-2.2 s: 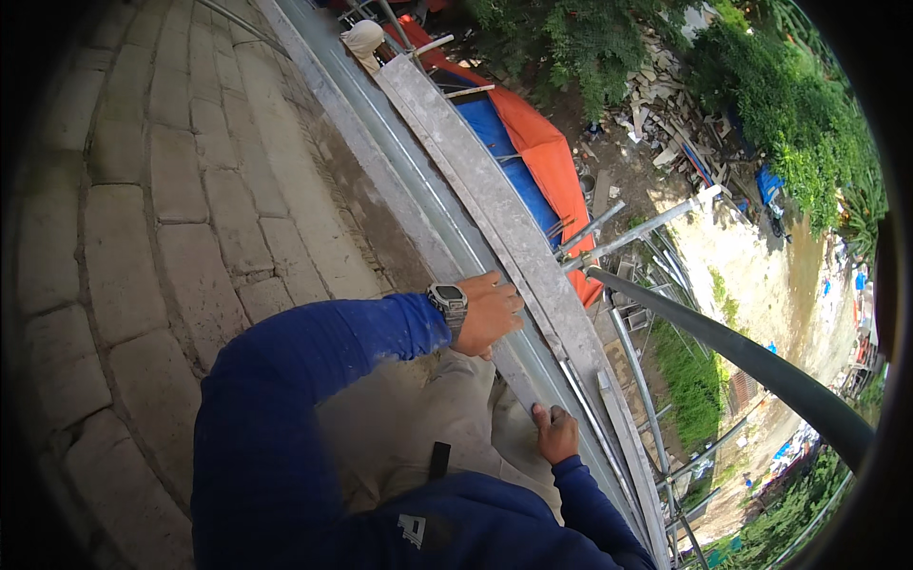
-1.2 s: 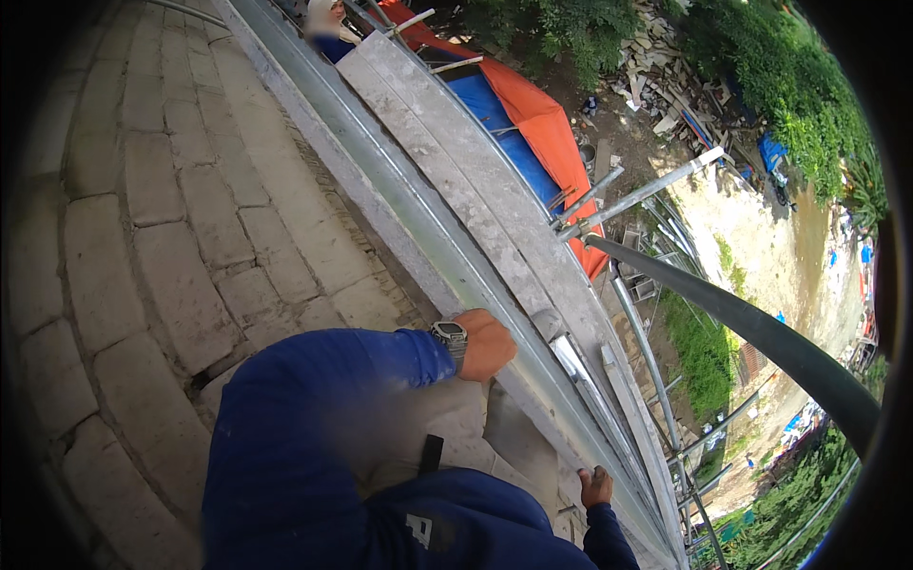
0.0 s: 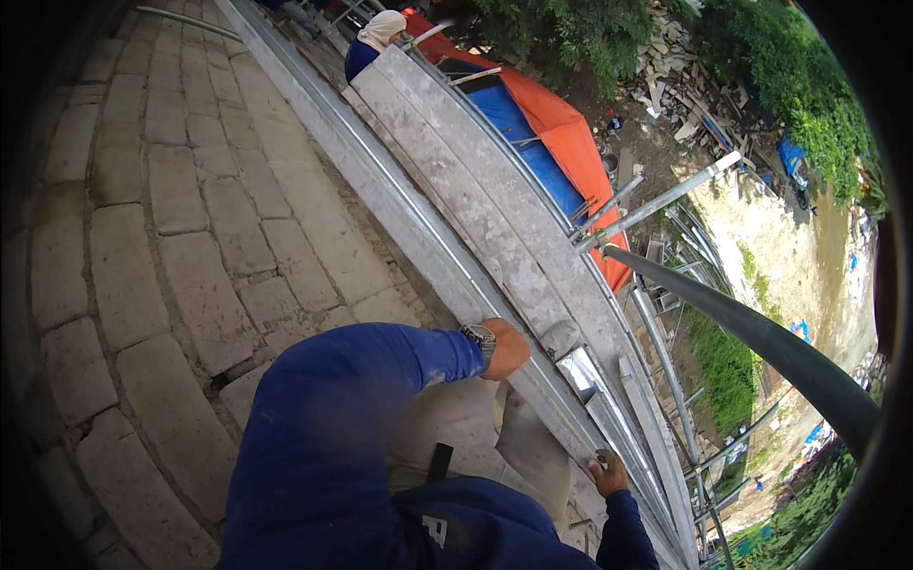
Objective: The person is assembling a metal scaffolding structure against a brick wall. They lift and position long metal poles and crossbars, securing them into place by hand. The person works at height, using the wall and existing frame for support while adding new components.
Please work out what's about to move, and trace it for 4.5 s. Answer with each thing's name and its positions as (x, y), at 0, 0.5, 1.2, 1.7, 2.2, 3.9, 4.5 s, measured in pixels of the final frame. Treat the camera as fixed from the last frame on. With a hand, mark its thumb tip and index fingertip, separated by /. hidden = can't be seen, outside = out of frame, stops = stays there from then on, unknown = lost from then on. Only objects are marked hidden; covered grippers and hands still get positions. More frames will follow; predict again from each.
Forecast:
long grey metal channel plank: (454, 285) (440, 257) (452, 274) (451, 281) (438, 248) (433, 231) (445, 254)
left hand: (504, 362)/(505, 358) (492, 347)/(487, 323) (503, 359)/(504, 353) (500, 362)/(501, 358) (468, 310)/(472, 302) (459, 293)/(459, 285) (512, 360)/(515, 351)
right hand: (586, 465)/(600, 453) (582, 452)/(596, 459) (504, 380)/(527, 360) (578, 451)/(591, 457) (555, 409)/(571, 424) (548, 416)/(566, 408) (514, 376)/(531, 359)

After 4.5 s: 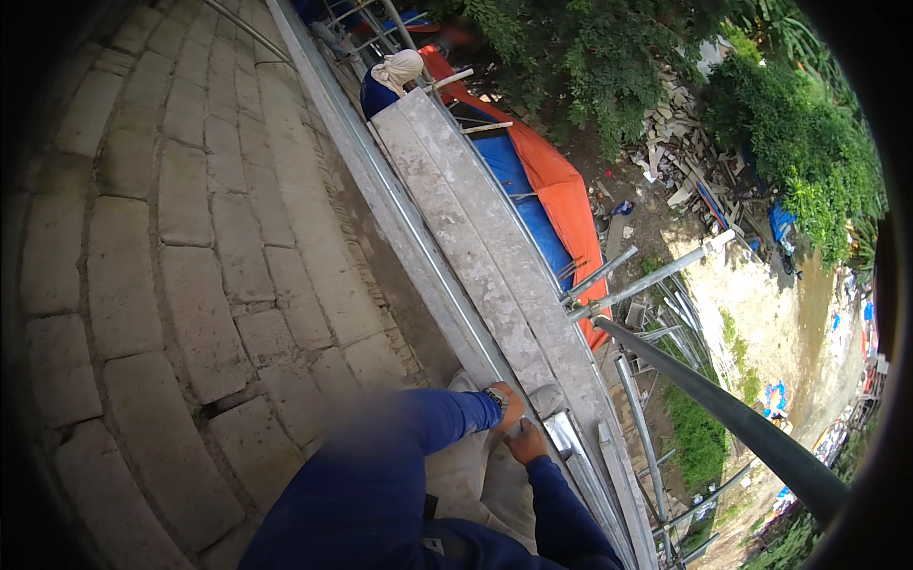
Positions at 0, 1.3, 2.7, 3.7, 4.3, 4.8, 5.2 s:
long grey metal channel plank: (449, 313) (437, 275) (441, 277) (458, 249) (482, 270) (484, 273) (492, 289)
left hand: (503, 422)/(506, 414) (481, 361)/(468, 339) (469, 363)/(476, 354) (470, 297)/(482, 276) (513, 414)/(528, 400) (533, 370)/(541, 363) (538, 363)/(538, 363)
right hand: (503, 437)/(519, 421) (536, 462)/(550, 470) (482, 371)/(495, 372) (532, 400)/(546, 408) (511, 323)/(521, 331) (493, 297)/(502, 298) (548, 342)/(550, 342)

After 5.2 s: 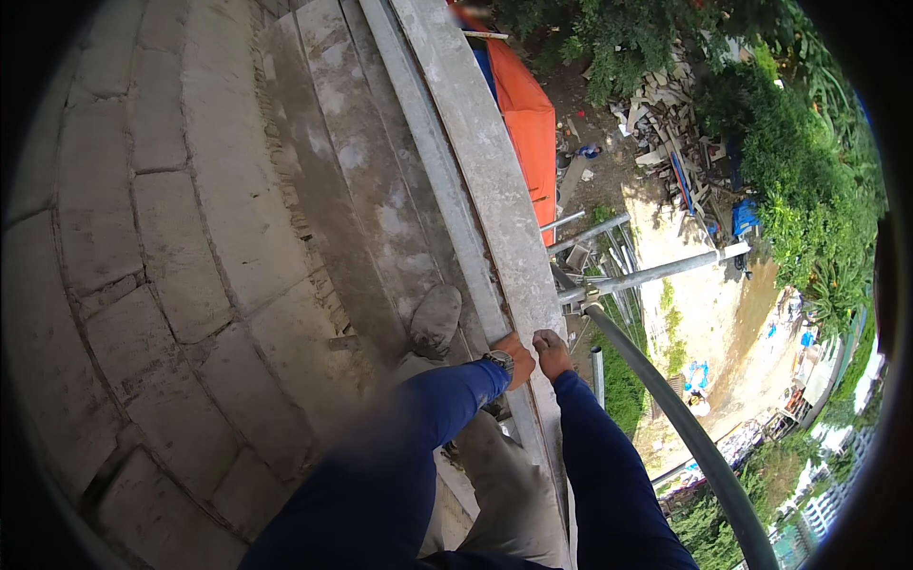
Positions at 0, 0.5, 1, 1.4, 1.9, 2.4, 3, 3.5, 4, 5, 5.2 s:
long grey metal channel plank: (468, 249) (473, 252) (462, 225) (452, 244) (430, 239) (454, 302) (376, 253) (339, 344) (391, 228) (408, 261) (393, 242)
left hand: (519, 367)/(517, 364) (516, 374)/(517, 366) (518, 309)/(524, 275) (530, 540)/(560, 521) (505, 488)/(535, 462) (488, 461)/(513, 417) (443, 391)/(488, 326) (405, 386)/(413, 359) (495, 418)/(531, 420) (391, 135)/(451, 123) (385, 159)/(442, 154)
right hand: (534, 338)/(535, 334) (538, 455)/(548, 462) (527, 413)/(538, 415) (506, 329)/(517, 341) (471, 266)/(481, 260) (543, 565)/(561, 550) (537, 560)/(557, 553) (514, 499)/(534, 494) (443, 293)/(469, 307) (494, 558)/(559, 513) (482, 527)/(535, 483)

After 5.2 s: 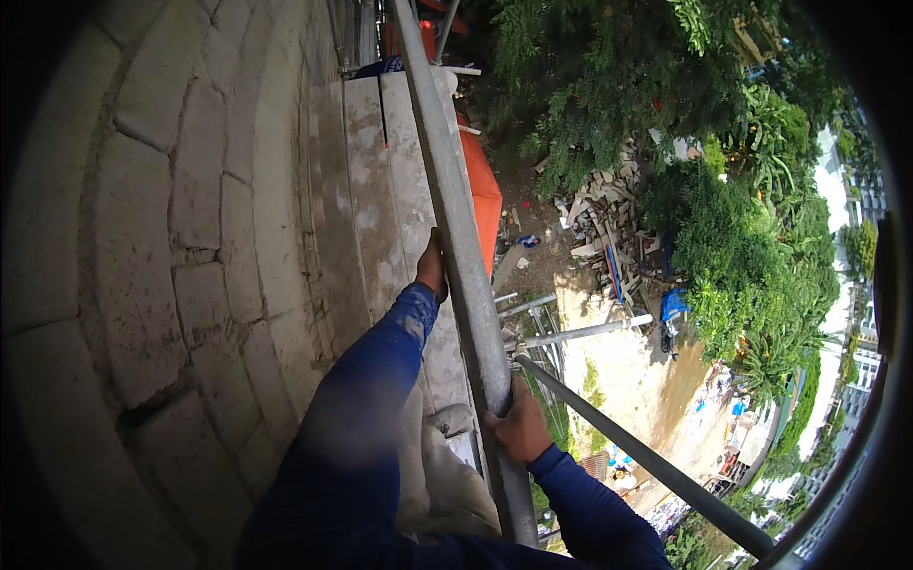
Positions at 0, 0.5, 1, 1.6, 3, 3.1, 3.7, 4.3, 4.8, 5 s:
long grey metal channel plank: (466, 271) (459, 252) (431, 241) (381, 177) (365, 60) (368, 49) (401, 26) stops
left hand: (432, 234)/(457, 238) (467, 391)/(494, 393) (419, 287)/(449, 288) (381, 207)/(409, 217) (370, 121)/(383, 124) (368, 117)/(375, 122) (411, 168)/(403, 171) (461, 263)/(455, 261) (526, 325)/(523, 323) (534, 403)/(537, 397)
right hand: (485, 416)/(509, 389) (451, 282)/(474, 264) (454, 309)/(469, 295) (613, 495)/(627, 496) (678, 481)/(686, 477) (676, 482)/(685, 479) (673, 486)/(683, 485) (676, 477)/(689, 477) (679, 471)/(689, 467) (677, 466)/(690, 468)

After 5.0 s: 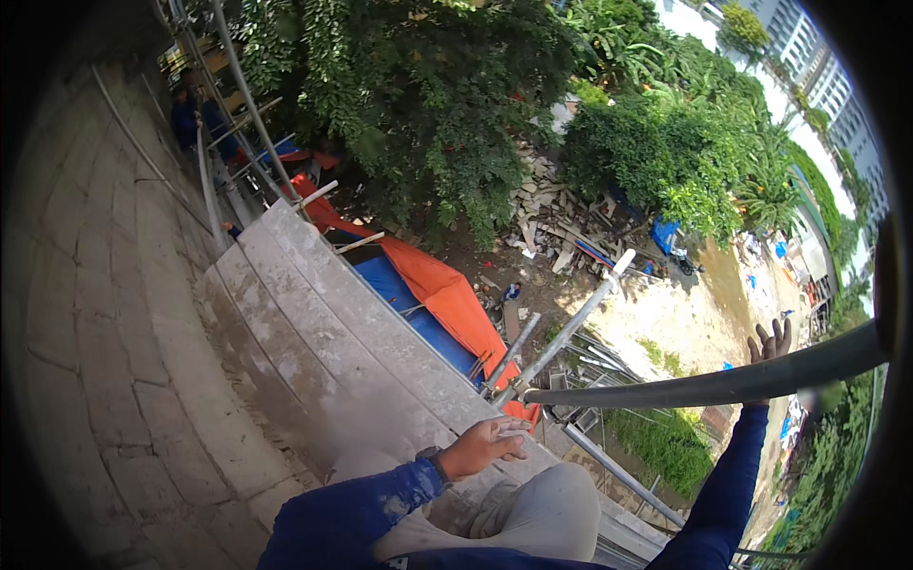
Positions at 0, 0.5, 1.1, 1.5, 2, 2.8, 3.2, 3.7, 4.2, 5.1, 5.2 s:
left hand: (521, 438)/(528, 426) (507, 457)/(505, 439) (512, 438)/(508, 424) (508, 411)/(501, 405) (496, 440)/(492, 423) (483, 420)/(479, 403) (481, 426)/(476, 411) (474, 423)/(470, 409) (640, 353)/(633, 301) (755, 391)/(753, 352) (757, 395)/(757, 351)
right hand: (773, 336)/(786, 320) (815, 384)/(791, 322) (775, 384)/(781, 340) (767, 375)/(772, 330) (764, 360)/(769, 318) (772, 339)/(772, 305) (774, 347)/(775, 313) (759, 362)/(763, 322) (668, 375)/(692, 364) (642, 390)/(648, 374) (645, 390)/(649, 374)

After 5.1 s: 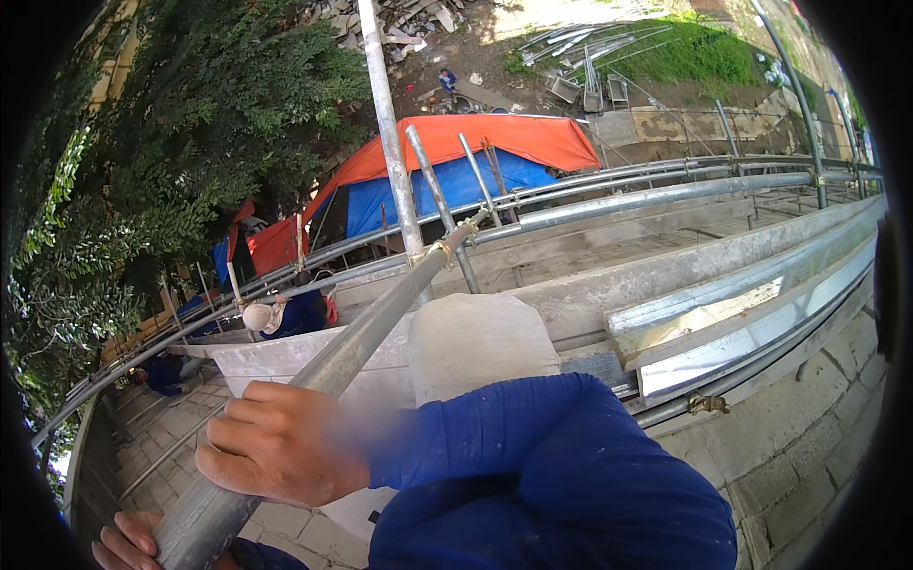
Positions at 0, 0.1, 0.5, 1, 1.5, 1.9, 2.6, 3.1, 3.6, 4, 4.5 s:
right hand: (246, 478)/(222, 454) (245, 478)/(221, 455) (252, 476)/(223, 459) (263, 456)/(213, 438) (258, 436)/(219, 393) (254, 432)/(218, 374) (256, 428)/(238, 388) unknown

